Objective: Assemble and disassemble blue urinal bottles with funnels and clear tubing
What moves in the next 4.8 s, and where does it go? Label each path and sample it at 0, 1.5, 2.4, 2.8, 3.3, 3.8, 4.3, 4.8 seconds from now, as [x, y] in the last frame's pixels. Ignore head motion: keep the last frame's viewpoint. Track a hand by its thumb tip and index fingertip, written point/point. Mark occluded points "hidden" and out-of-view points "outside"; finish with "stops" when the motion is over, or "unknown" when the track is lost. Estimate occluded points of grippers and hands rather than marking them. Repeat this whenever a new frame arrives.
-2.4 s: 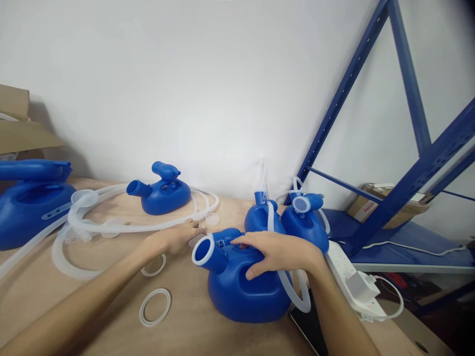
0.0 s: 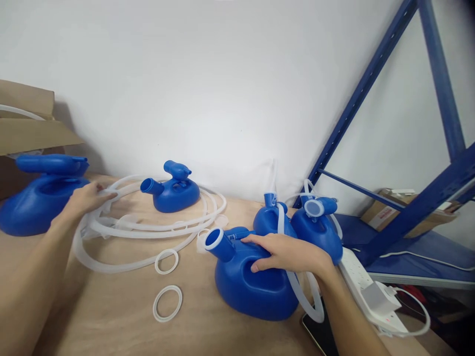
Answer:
blue urinal bottle: [254, 278] [251, 277] [248, 276] [245, 280] [244, 278] [243, 279] [244, 280] [243, 291]
clear corrugated tube with cap: hidden [187, 187] [184, 177] [192, 182] [195, 179] [175, 186] [192, 176] [204, 173]
right hand: [249, 268]/[241, 241] [240, 262]/[234, 240] [240, 256]/[228, 235] [230, 263]/[219, 241] [227, 265]/[219, 241] [228, 261]/[220, 239] [226, 259]/[221, 238] [224, 261]/[222, 239]

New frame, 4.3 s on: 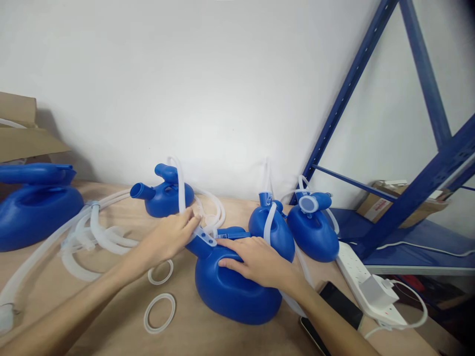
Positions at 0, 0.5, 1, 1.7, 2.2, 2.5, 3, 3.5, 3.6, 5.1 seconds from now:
blue urinal bottle: [237, 283] [237, 293] [238, 301] [237, 297] [238, 296] [238, 293] [239, 294] [239, 293] [240, 293] [241, 196]
clear corrugated tube with cap: [180, 178] [191, 175] [194, 178] [185, 181] [189, 184] [187, 184] [187, 185] [194, 182] [192, 181] hidden
left hand: [191, 227]/[195, 225] [200, 219]/[209, 224] [203, 217]/[212, 222] [211, 243]/[219, 230] [210, 238]/[217, 237] [212, 240]/[217, 241] [209, 241]/[213, 242] [209, 238]/[213, 243] [209, 240]/[216, 236] unknown
right hand: [217, 262]/[213, 240] [215, 264]/[215, 242] [215, 263]/[217, 250] [219, 259]/[218, 247] [218, 239]/[218, 244] [215, 240]/[217, 247] [215, 241]/[212, 248] [216, 240]/[211, 249] [215, 240]/[211, 246] [248, 200]/[256, 172]

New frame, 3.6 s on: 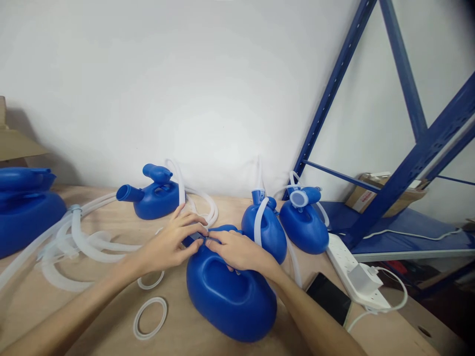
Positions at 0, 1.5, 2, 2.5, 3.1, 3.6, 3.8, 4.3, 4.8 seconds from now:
blue urinal bottle: [231, 292] [230, 193] [218, 210] [228, 221] [226, 223] [225, 235] stops
blue funnel with handle: [225, 228] [225, 228] [225, 228] [225, 228] [225, 228] [221, 277] [223, 278] [261, 188] [265, 182]
clear corrugated tube with cap: [180, 181] hidden hidden [166, 256] [141, 253] [118, 259] [117, 267] [123, 278] [132, 275]
right hand: [206, 240]/[203, 245] [238, 197]/[245, 169] [228, 203]/[224, 191] [237, 204]/[229, 195] [236, 217]/[228, 198] [212, 286]/[204, 254] [219, 299]/[203, 260] [273, 180]/[277, 165] [278, 178]/[283, 163]

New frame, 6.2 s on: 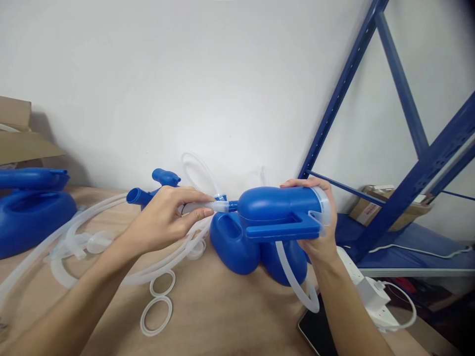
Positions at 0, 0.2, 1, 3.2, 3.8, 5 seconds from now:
blue funnel with handle: [278, 210] [287, 213] [278, 200] [298, 222] [273, 202] [310, 234]
clear corrugated tube with cap: [152, 273] [154, 270] [162, 280] [160, 321] [113, 252] [128, 265]
left hand: [214, 208]/[216, 207] [219, 213]/[218, 219] [220, 207]/[217, 213] [238, 213]/[231, 227] [230, 212]/[225, 204] [258, 245]/[242, 255]
right hand: [291, 226]/[304, 188] [297, 228]/[311, 190] [316, 191]/[292, 182] [314, 234]/[319, 199] [308, 187]/[286, 185] [335, 247]/[336, 206]

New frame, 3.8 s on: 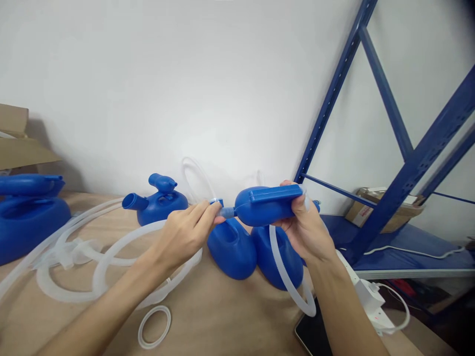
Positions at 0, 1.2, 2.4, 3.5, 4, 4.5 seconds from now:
blue funnel with handle: [267, 206] [302, 237] [299, 202] [268, 218] [277, 201] [327, 179]
clear corrugated tube with cap: [108, 257] [122, 269] [99, 235] [72, 257] [112, 219] [155, 169]
left hand: [224, 216]/[220, 208] [250, 248]/[236, 259] [214, 196]/[211, 220] [224, 206]/[221, 238] [203, 199]/[195, 169] [174, 182]/[144, 156]
right hand: [297, 190]/[278, 188] [322, 248]/[323, 209] [310, 220]/[326, 189] [282, 241]/[300, 215] [285, 219]/[296, 201] [320, 199]/[327, 187]

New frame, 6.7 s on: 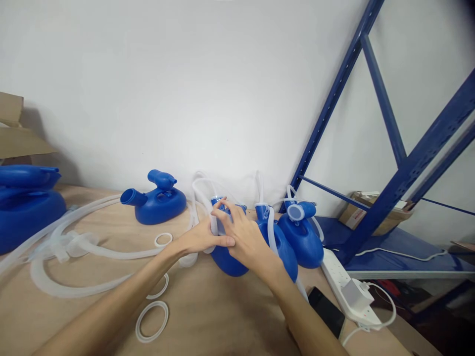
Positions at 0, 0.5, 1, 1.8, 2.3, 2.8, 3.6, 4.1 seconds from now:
blue urinal bottle: [229, 252] [229, 246] [232, 247] [246, 213] [235, 229] [229, 216] [231, 222] [231, 223]
blue funnel with handle: [233, 211] [226, 214] [234, 210] [257, 183] [225, 201] [237, 192] [237, 197] [236, 199]
clear corrugated tube with cap: [204, 203] [199, 206] [213, 203] [211, 182] [201, 213] [211, 219] [214, 222] [214, 222]
left hand: [235, 242]/[234, 206] [218, 213]/[221, 208] [234, 216]/[226, 212] [211, 210]/[208, 209] [217, 246]/[204, 244] [225, 233]/[218, 242] [147, 184]/[133, 177] [139, 194]/[136, 187]
right hand: [230, 230]/[212, 211] [229, 234]/[243, 202] [233, 237]/[235, 200] [248, 205]/[258, 177] [227, 219]/[224, 196] [233, 207]/[242, 189] [222, 205]/[225, 191] [196, 241]/[195, 224]

